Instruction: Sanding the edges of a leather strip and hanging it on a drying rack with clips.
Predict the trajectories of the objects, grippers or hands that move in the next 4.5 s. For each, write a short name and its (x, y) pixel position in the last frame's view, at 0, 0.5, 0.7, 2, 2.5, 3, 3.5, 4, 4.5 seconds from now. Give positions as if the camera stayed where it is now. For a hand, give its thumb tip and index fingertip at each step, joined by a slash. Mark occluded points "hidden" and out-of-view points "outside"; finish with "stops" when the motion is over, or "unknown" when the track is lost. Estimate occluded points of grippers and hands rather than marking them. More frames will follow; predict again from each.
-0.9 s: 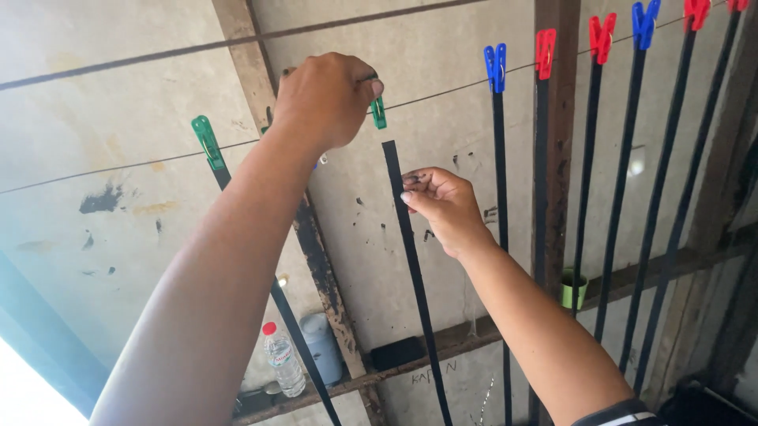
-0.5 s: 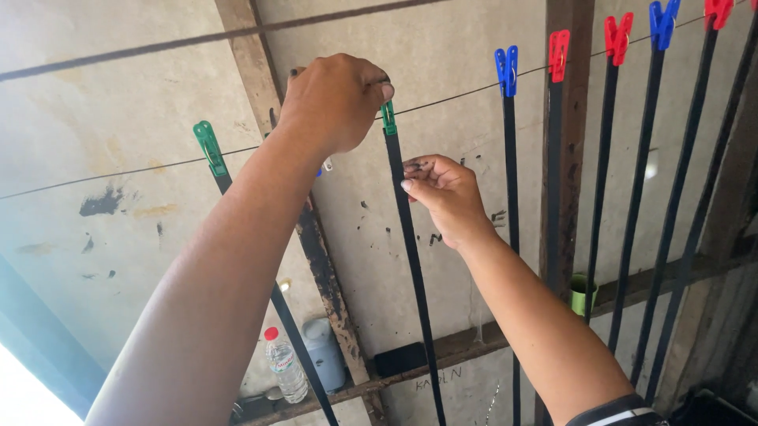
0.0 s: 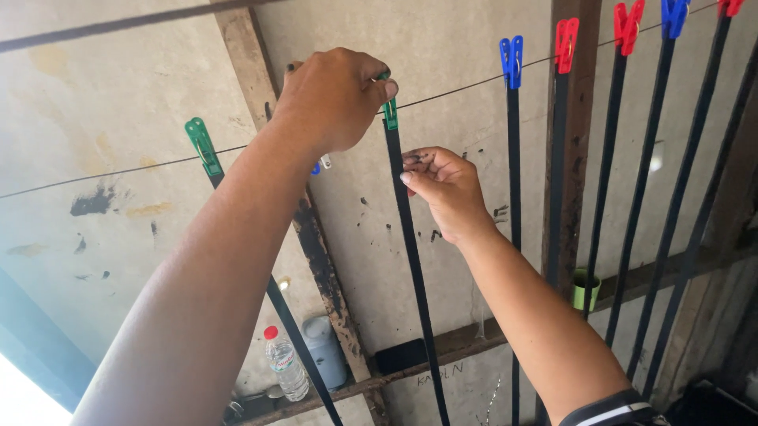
black leather strip: (418, 279) (433, 278) (443, 279) (465, 273) (465, 270) (463, 270) (471, 275) (477, 282) (483, 282)
green plastic clip: (390, 109) (409, 104) (424, 101) (464, 89) (468, 87) (467, 85) (471, 83) (471, 83) hidden
left hand: (391, 81)/(385, 85) (407, 75)/(395, 103) (422, 71)/(414, 95) (456, 57)/(444, 90) (462, 58)/(450, 89) (469, 55)/(456, 51) (469, 58)/(449, 47) (398, 111)/(391, 96) (305, 316)/(297, 263)
right hand: (403, 177)/(404, 160) (435, 260)/(426, 248) (443, 314)/(446, 279) (472, 374)/(487, 348) (473, 377)/(484, 350) (476, 377)/(482, 358) (479, 380)/(488, 362) (485, 387)/(492, 361) (482, 396)/(494, 365)

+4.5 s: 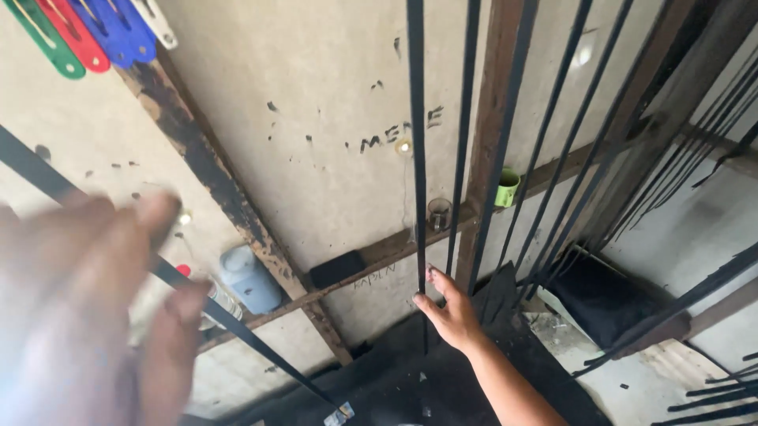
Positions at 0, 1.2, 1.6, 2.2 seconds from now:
black leather strip: (420, 189) (429, 209) (429, 209) (415, 180)
left hand: (193, 281)/(166, 204) outside unknown
right hand: (419, 298)/(429, 267) (445, 272)/(441, 257) (440, 271)/(436, 257) (425, 241)/(417, 228)

